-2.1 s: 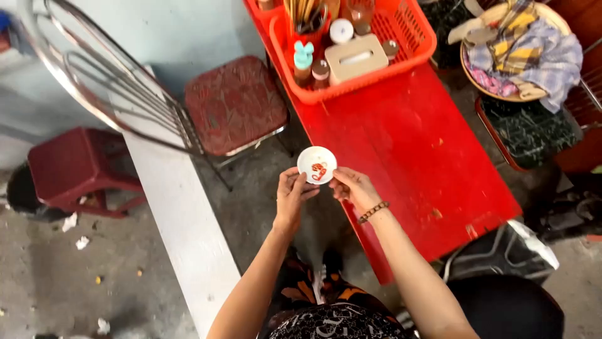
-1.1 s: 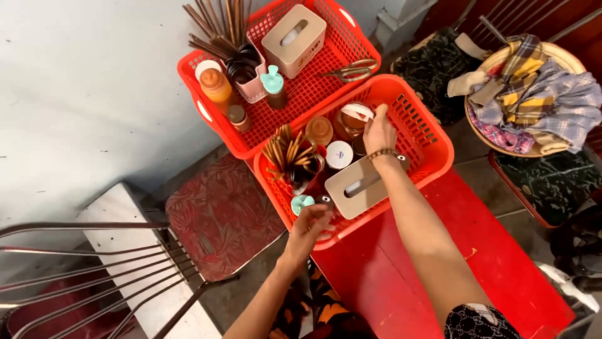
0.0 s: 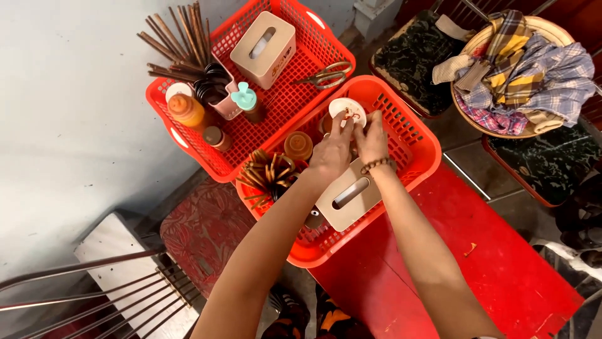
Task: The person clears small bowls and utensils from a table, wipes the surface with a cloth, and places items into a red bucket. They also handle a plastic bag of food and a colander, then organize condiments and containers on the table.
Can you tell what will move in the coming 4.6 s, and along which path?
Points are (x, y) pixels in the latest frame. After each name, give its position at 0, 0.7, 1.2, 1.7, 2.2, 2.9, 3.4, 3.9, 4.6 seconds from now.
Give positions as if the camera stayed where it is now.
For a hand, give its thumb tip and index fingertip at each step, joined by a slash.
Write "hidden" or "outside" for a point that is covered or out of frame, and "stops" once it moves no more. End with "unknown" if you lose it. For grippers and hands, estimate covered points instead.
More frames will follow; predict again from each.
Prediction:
small white dish: (347, 113) (356, 112) (277, 231) outside outside outside outside outside outside
left hand: (343, 154)/(350, 123) (345, 155)/(331, 120) (261, 268)/(256, 246) outside outside outside outside outside outside
right hand: (357, 124)/(362, 120) (361, 126)/(366, 124) (290, 235)/(284, 216) outside outside outside outside outside outside

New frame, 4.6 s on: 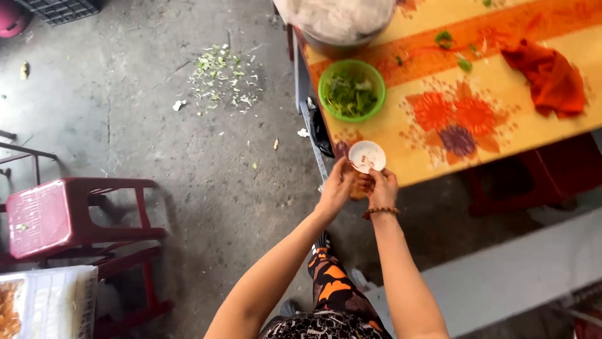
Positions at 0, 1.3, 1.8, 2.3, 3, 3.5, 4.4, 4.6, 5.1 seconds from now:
left hand: (354, 172)/(345, 156) outside outside outside outside outside unknown
right hand: (370, 167)/(378, 166) outside outside outside outside outside unknown

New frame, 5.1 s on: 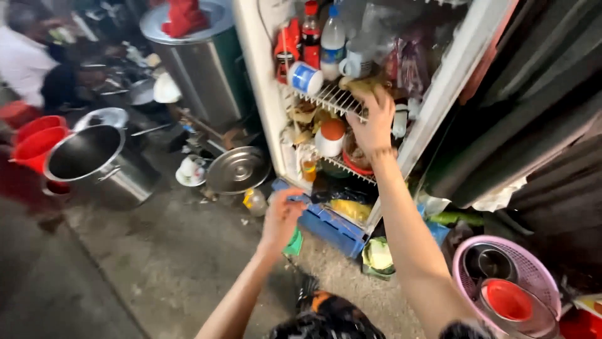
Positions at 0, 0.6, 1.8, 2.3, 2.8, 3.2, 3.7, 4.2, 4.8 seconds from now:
clear plastic bag: (388, 28) (369, 26) outside outside outside hidden hidden hidden hidden
left hand: (296, 206)/(299, 193) (300, 122)/(297, 107) outside outside outside unknown
right hand: (350, 115)/(356, 93) (380, 62)/(385, 47) outside outside outside unknown

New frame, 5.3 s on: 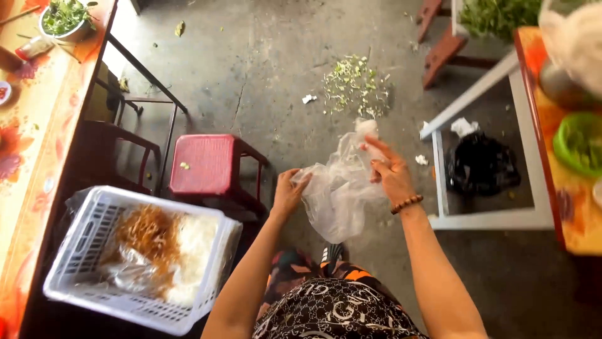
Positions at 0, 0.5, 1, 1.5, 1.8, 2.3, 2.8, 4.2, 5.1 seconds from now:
clear plastic bag: (339, 186) (310, 51) outside outside outside outside outside outside outside
left hand: (310, 176)/(301, 171) (279, 44)/(274, 56) outside outside outside outside outside outside outside
right hand: (372, 163)/(369, 136) (327, 11)/(328, 6) outside outside outside outside outside outside outside

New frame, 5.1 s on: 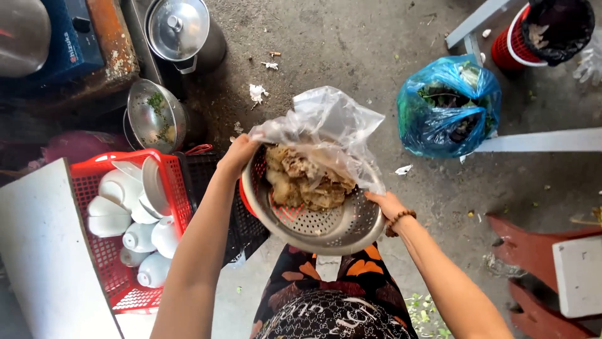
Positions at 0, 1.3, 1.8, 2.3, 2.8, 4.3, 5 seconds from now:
clear plastic bag: (327, 132) (362, 152) (363, 168) (353, 182) (353, 167) (387, 132) (415, 117)
steel colander: (313, 193) (348, 192) (362, 205) (357, 217) (361, 200) (567, 120) (500, 48)
chunk of cooked meat: (307, 179) (353, 173) (357, 192) (349, 210) (353, 189) (371, 144) (406, 112)
left hand: (276, 140)/(269, 142) (320, 123)/(318, 126) (333, 150)/(320, 153) (307, 186)/(297, 186) (301, 174)/(293, 176) (366, 148)/(360, 161) (400, 99)/(402, 108)
right hand: (359, 194)/(365, 196) (368, 213)/(379, 213) (404, 222)/(401, 212) (395, 201)/(404, 221) (397, 187)/(409, 207) (563, 179)/(583, 176) (512, 106)/(535, 102)

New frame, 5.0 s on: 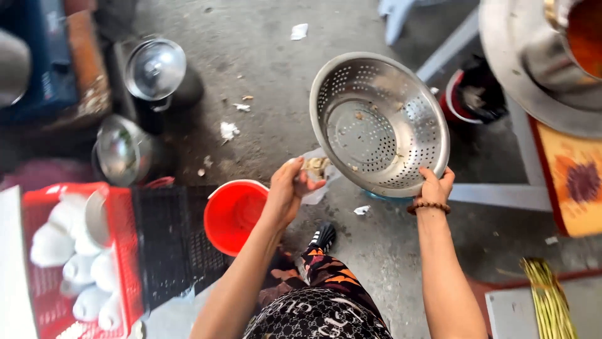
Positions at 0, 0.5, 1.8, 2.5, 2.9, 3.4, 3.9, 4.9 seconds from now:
clear plastic bag: (315, 175) (206, 167) (66, 190) (220, 306) outside outside outside outside
steel colander: (379, 124) (268, 83) (75, 142) (2, 243) hidden hidden hidden hidden
chunk of cooked meat: (315, 169) hidden hidden hidden hidden hidden outside outside
left hand: (302, 159)/(304, 167) (223, 138)/(228, 162) (84, 210)/(95, 202) (212, 312)/(218, 310) outside outside outside outside
right hand: (417, 166)/(437, 163) (333, 113)/(352, 105) (119, 126)/(118, 112) (231, 280)/(231, 287) outside outside outside outside

